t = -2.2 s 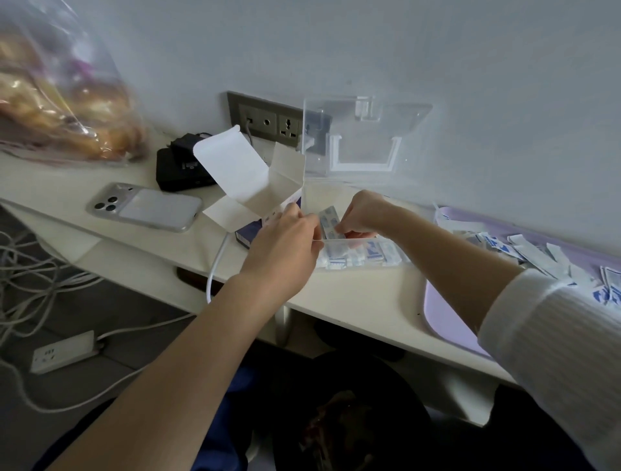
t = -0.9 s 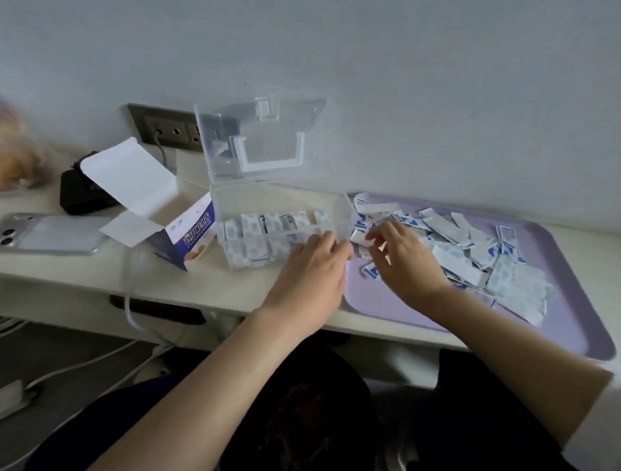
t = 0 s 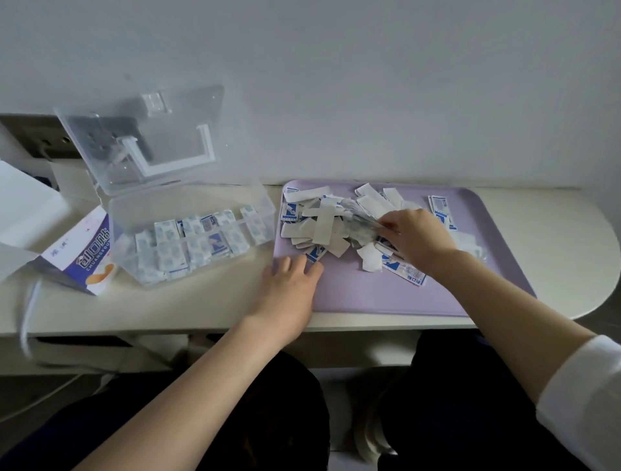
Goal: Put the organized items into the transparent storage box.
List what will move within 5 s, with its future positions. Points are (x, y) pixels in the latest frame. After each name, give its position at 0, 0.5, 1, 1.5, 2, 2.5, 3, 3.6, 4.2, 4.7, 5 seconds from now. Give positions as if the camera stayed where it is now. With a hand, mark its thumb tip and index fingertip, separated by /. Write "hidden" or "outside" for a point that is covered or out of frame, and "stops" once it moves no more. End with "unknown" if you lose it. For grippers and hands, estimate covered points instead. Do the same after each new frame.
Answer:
stack of white wrapped bandages: (363, 227) (318, 249) (320, 275) (309, 273) (310, 272) (309, 263) (316, 268) (288, 257) (207, 268) (166, 217) (157, 201)
left hand: (305, 281)/(318, 261) (289, 263)/(280, 232) (306, 271)/(302, 259) (288, 274)/(300, 256) (304, 280)/(297, 260) (284, 277)/(302, 261) (298, 278)/(307, 268) (258, 260)/(283, 257) (195, 255)/(202, 253) (136, 246)/(123, 235) (115, 246)/(117, 245)
right hand: (380, 225)/(383, 230) (337, 240)/(334, 244) (325, 280)/(332, 250) (314, 278)/(313, 273) (322, 293)/(313, 257) (334, 260)/(320, 262) (335, 259)/(324, 254) (308, 250)/(307, 250) (216, 274)/(230, 268) (181, 208)/(201, 235) (167, 195)/(183, 212)

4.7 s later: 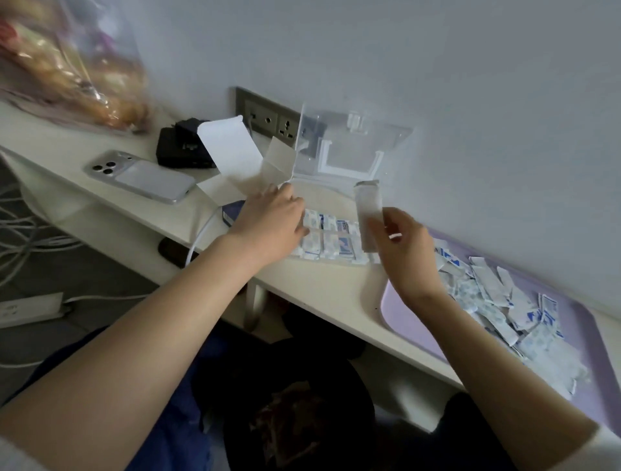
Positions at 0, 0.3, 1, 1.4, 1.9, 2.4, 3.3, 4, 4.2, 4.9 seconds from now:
stack of white wrapped bandages: (369, 216) (340, 197) (301, 225) stops
stack of blue-dotted wrapped bandages: hidden hidden hidden hidden hidden hidden hidden (461, 283) (473, 279) (445, 282)
left hand: (311, 222)/(299, 210) (297, 216)/(293, 215) (296, 210)/(296, 202) (294, 210)/(296, 201) (295, 213)/(296, 205) (296, 212)/(297, 204) (386, 266)/(395, 255) (410, 338)/(421, 310) (415, 339)/(422, 309) (447, 256)/(449, 282)
right hand: (370, 212)/(370, 238) (342, 195)/(343, 212) (300, 223)/(307, 226) (305, 222)/(311, 226) (324, 200)/(331, 216) (319, 209)/(326, 225) (433, 256)/(435, 252) (473, 290)/(470, 279) (492, 276)/(488, 288) (453, 280)/(451, 282)

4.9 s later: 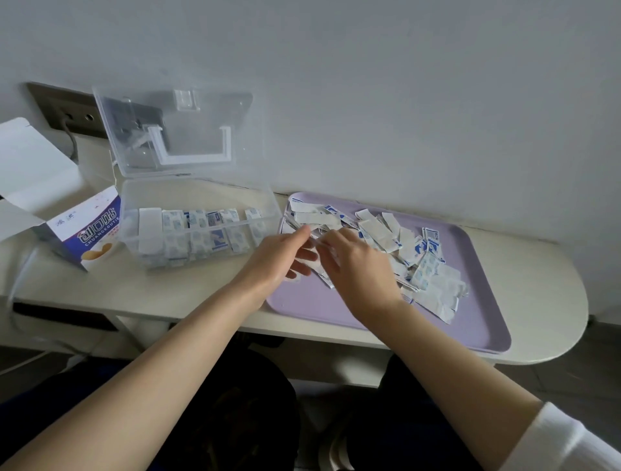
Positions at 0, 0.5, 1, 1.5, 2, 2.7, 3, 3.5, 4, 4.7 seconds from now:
stack of blue-dotted wrapped bandages: (315, 249) (300, 243) (314, 249) (310, 266) (316, 266) (315, 286) (323, 282) (324, 282) (320, 282) (311, 281)
left hand: (308, 222)/(320, 247) (294, 238)/(302, 247) (309, 252)/(312, 255) (298, 260)/(307, 255) (309, 255)/(307, 244) (301, 238)/(298, 241) (316, 265)/(311, 278) (310, 283)/(314, 264) (305, 289)/(308, 271) (273, 312)/(287, 289)
right hand: (320, 245)/(322, 247) (296, 263)/(304, 241) (318, 258)/(322, 235) (315, 286)/(319, 269) (328, 282)/(332, 286) (328, 285)/(323, 280) (322, 286)/(327, 265) (322, 283)/(321, 253) (324, 292)/(316, 269) (327, 293)/(313, 272)

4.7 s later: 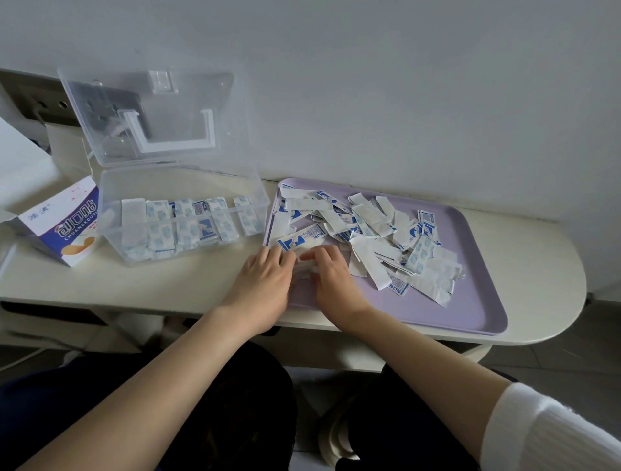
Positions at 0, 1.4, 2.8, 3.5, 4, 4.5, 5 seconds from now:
stack of blue-dotted wrapped bandages: (304, 269) (278, 261) (187, 180) (192, 203) (200, 211) (202, 205) (209, 213)
left hand: (266, 302)/(279, 278) (252, 260)/(263, 271) (132, 202)/(134, 191) (128, 212)/(136, 216) stops
right hand: (320, 280)/(305, 260) (297, 261)/(293, 264) (197, 185)/(222, 209) (214, 210)/(212, 206) (205, 208)/(215, 203) (199, 203)/(216, 202) (206, 210)/(223, 209)

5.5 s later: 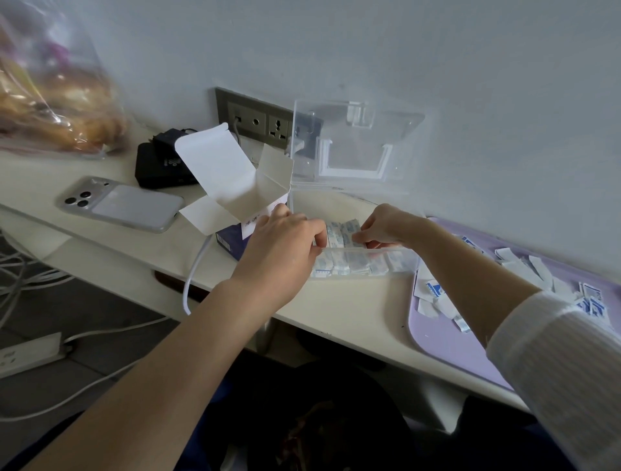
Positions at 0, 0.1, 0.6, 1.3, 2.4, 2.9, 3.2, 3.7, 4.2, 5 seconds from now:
stack of blue-and-white wrapped bandages: hidden hidden hidden (449, 289) (443, 297) (447, 299) (454, 298) (469, 302) (476, 307) (463, 321)
left hand: (322, 234)/(326, 237) (322, 234)/(326, 237) (323, 233)/(326, 234) (437, 333)/(443, 313) (438, 315)/(441, 301) (441, 303)/(439, 289) (449, 290)/(441, 264) (459, 284)/(453, 288) (461, 309)/(455, 296) (411, 340)/(435, 327)
right hand: (353, 239)/(362, 242) (353, 238)/(367, 240) (373, 203)/(375, 220) (451, 324)/(469, 279) (439, 310)/(442, 279) (436, 312)/(448, 305) (458, 308)/(466, 299) (478, 309)/(478, 307) (471, 326)/(492, 305) (471, 324)/(470, 301)

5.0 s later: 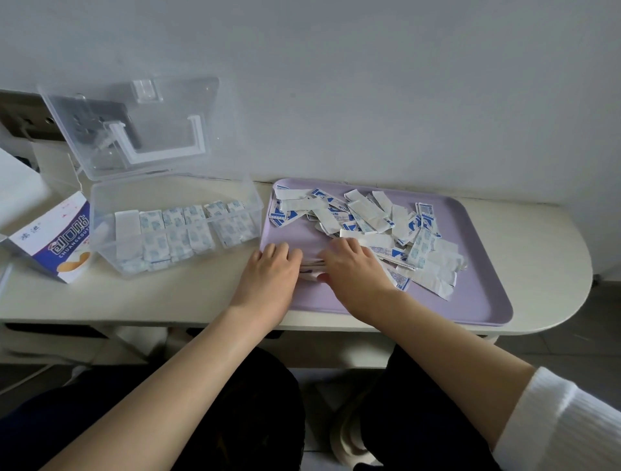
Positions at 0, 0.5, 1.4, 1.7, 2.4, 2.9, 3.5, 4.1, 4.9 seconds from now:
stack of blue-and-white wrapped bandages: (311, 267) (307, 257) (302, 261) (306, 249) (271, 260) (214, 254) (211, 197) (212, 206) (215, 218)
left hand: (272, 299)/(286, 280) (275, 263)/(289, 251) (282, 267)/(294, 254) (290, 256)/(295, 262) (253, 259)/(265, 262) (196, 231)/(189, 233) (152, 212)/(147, 189) (134, 225)/(159, 213) (136, 226)/(156, 213)
right hand: (317, 268)/(317, 247) (325, 254)/(321, 254) (313, 260)/(303, 257) (321, 241)/(312, 249) (296, 253)/(292, 264) (227, 264)/(236, 281) (211, 193)/(220, 219) (222, 204)/(227, 208) (221, 209)/(227, 216)

